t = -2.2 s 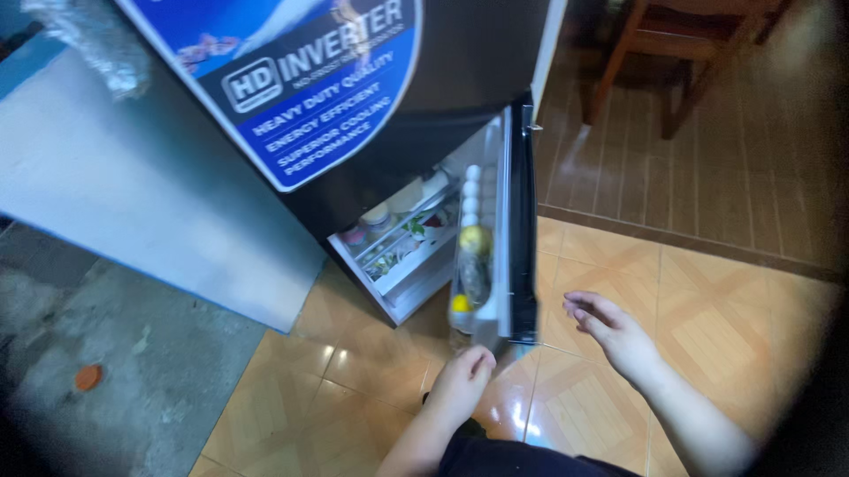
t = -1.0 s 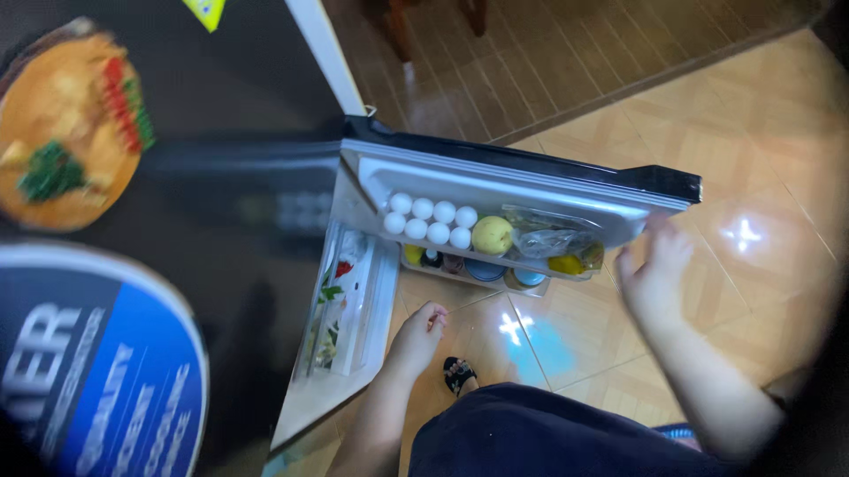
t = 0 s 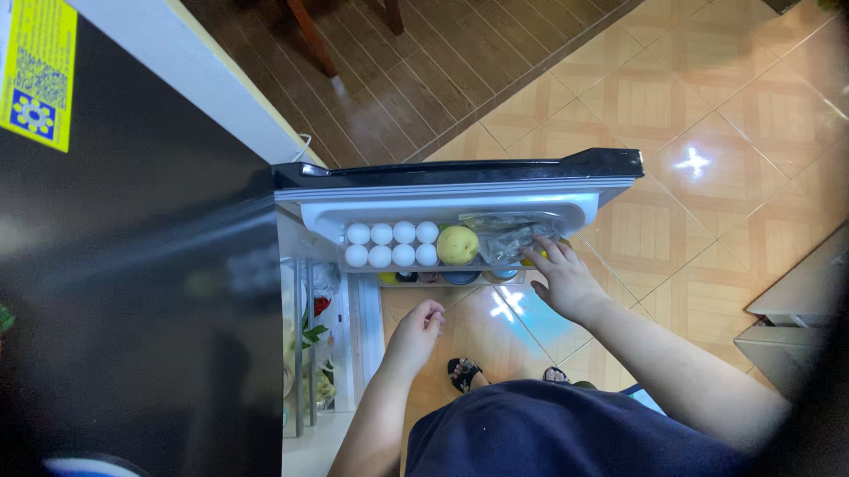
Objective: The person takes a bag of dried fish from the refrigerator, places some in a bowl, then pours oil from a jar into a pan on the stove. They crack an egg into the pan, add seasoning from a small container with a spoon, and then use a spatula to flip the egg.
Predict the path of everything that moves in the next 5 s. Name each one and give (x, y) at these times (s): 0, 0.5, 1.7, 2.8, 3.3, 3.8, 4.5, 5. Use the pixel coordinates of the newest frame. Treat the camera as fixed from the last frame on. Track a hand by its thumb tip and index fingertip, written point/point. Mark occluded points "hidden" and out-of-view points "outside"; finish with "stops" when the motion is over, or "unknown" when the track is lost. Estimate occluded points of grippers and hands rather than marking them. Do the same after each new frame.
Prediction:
yellow-labeled Dried Dilis packet: (511, 244) (531, 243) (589, 253) (731, 284) (714, 238) (688, 245) (630, 248) (568, 222)
clear zip bag of dried fish: hidden hidden hidden (492, 214) (466, 194) (487, 207) (469, 212) (472, 226)
left hand: (440, 315)/(443, 312) (488, 245)/(493, 217) (501, 256)/(509, 232) (538, 272)/(550, 270) (439, 192)/(441, 177) (465, 213)/(468, 199) (408, 215)/(417, 199) (413, 221)/(421, 201)
right hand: (533, 286)/(524, 247) (533, 295)/(526, 261) (586, 281)/(576, 259) (620, 280)/(599, 266) (632, 272)/(607, 269) (615, 284)/(608, 271) (586, 238)/(584, 207) (556, 200)/(582, 206)

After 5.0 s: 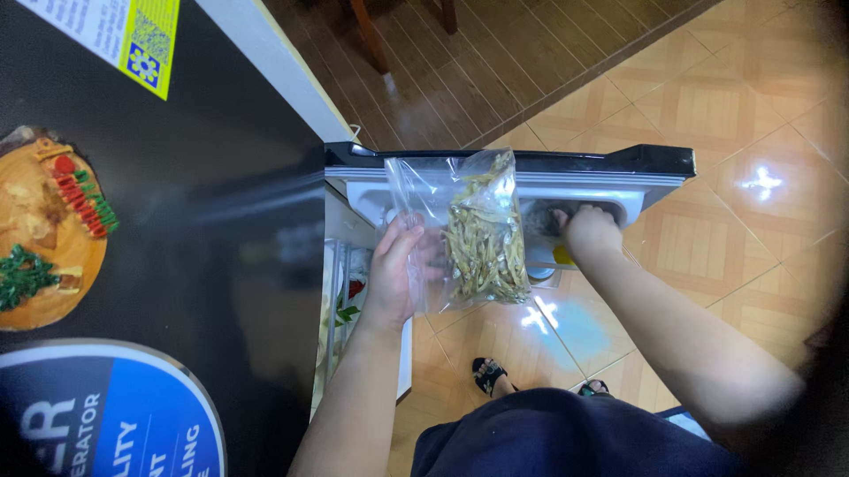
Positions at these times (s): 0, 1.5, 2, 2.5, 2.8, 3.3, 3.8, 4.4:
lower refrigerator door: (528, 196) (383, 286) (383, 289) (397, 270) (416, 258) (367, 317) hidden hidden
clear zip bag of dried fish: (462, 231) (561, 278) (544, 277) (529, 274) (534, 271) (627, 284) (795, 308) outside
left hand: (415, 230)/(423, 214) (493, 254)/(497, 258) (472, 256)/(473, 257) (439, 308)/(440, 307) (432, 303)/(436, 305) (563, 276)/(522, 284) (687, 246)/(691, 241) outside
right hand: (557, 211)/(583, 215) (582, 262)/(553, 258) (571, 264)/(549, 260) (562, 257)/(540, 260) (571, 254)/(549, 256) (648, 278)/(638, 259) (808, 327)/(793, 308) outside

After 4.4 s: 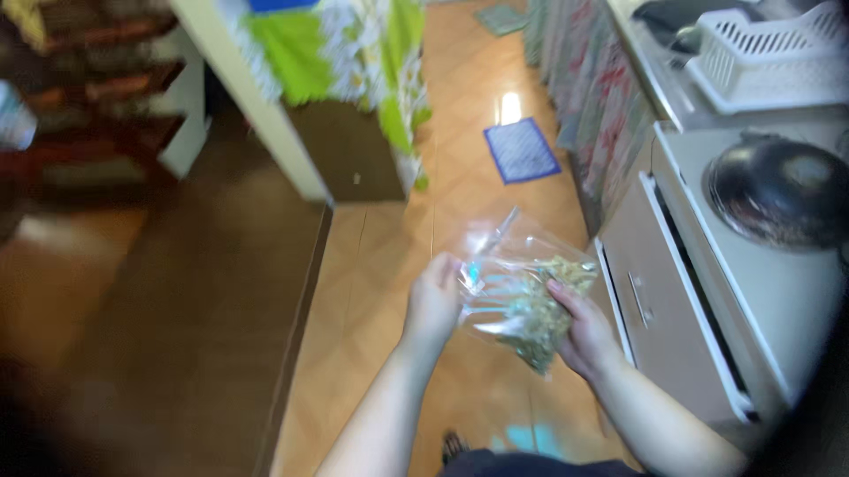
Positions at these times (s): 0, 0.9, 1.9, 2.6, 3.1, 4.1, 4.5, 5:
clear zip bag of dried fish: (528, 291) (506, 81) outside outside outside outside outside outside
left hand: (452, 258)/(461, 274) (512, 68)/(510, 75) outside outside outside outside stops
right hand: (554, 287)/(538, 274) (520, 85)/(530, 45) outside outside outside outside outside outside

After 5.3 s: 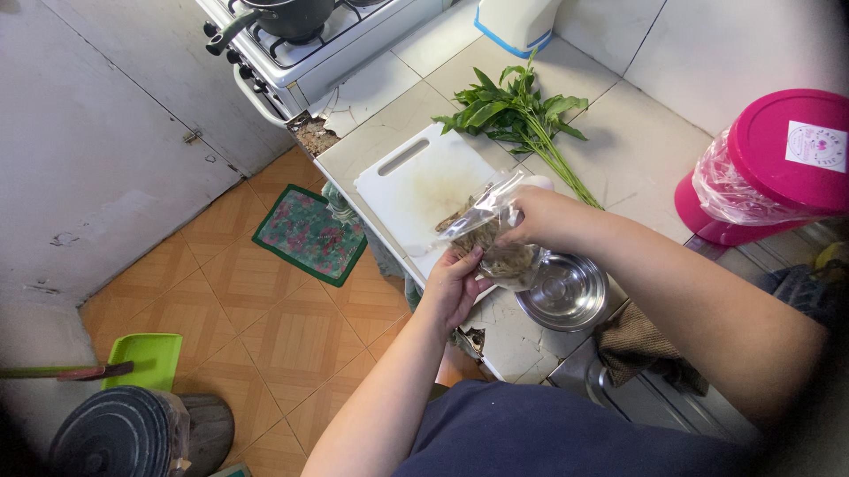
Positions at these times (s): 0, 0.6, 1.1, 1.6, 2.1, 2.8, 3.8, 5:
clear zip bag of dried fish: (491, 238) (483, 238) (483, 228) (484, 227) (488, 241) (431, 256) (437, 259) (439, 256)
handful of dried fish: hidden (488, 222) (504, 196) (520, 175) (555, 162) (588, 247) (559, 285) (561, 289)
left hand: (474, 248)/(480, 235) (475, 243)/(482, 230) (465, 241)/(472, 223) (462, 241)/(471, 220) (466, 251)/(478, 232) (413, 268)/(434, 257) stops
right hand: (500, 247)/(492, 219) (495, 251)/(485, 213) (514, 222)/(499, 193) (516, 201)/(505, 172) (548, 171)/(537, 142) (579, 256)/(573, 235) (567, 285)/(557, 256) (561, 268)/(552, 242)

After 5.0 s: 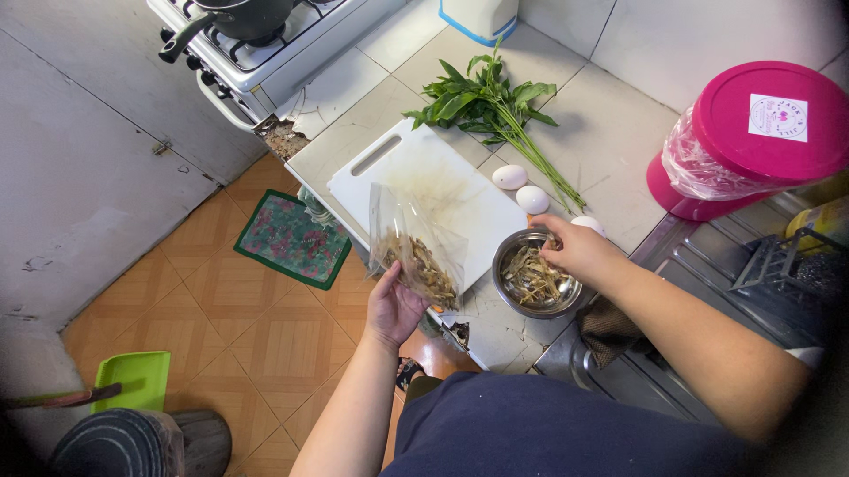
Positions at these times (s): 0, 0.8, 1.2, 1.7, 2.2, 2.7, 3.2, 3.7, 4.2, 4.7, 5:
clear zip bag of dried fish: (417, 252) (452, 248) (457, 251) (454, 227) (468, 227) (469, 221) (468, 220) (454, 232) (401, 273) (445, 279) (560, 340)
handful of dried fish: hidden hidden hidden hidden (475, 211) (492, 181) (504, 179) (535, 186) (527, 279) (548, 263) (548, 263)
left hand: (395, 264)/(417, 249) (434, 265)/(451, 242) (442, 261)/(446, 235) (442, 234)/(443, 216) (456, 239)/(450, 213) (434, 227)/(455, 212) (431, 225)/(460, 213) (415, 236)/(451, 222) (381, 269)/(410, 258) (417, 270)/(453, 267) (504, 315)/(521, 302)
right hand: (541, 255)/(531, 229) (506, 211)/(489, 209) (510, 230)/(479, 225) (470, 239)/(465, 208) (481, 233)/(477, 215) (499, 199)/(497, 188) (505, 185)/(499, 178) (541, 188)/(527, 181) (542, 278)/(531, 265) (500, 374)/(516, 293) (638, 400)/(615, 383)

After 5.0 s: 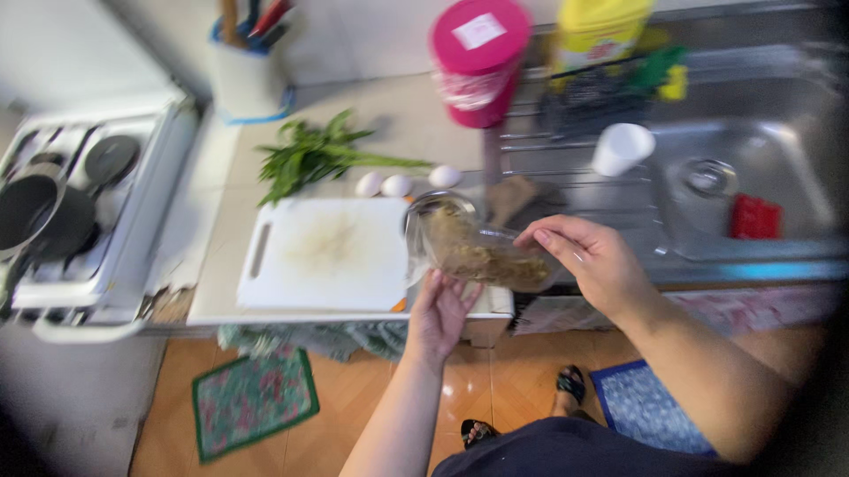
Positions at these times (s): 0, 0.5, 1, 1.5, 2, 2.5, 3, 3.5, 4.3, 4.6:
clear zip bag of dried fish: (480, 252) outside outside outside outside outside hidden hidden outside hidden
left hand: (439, 273)/(446, 255) outside outside outside outside outside unknown
right hand: (541, 238)/(526, 243) outside outside outside unknown

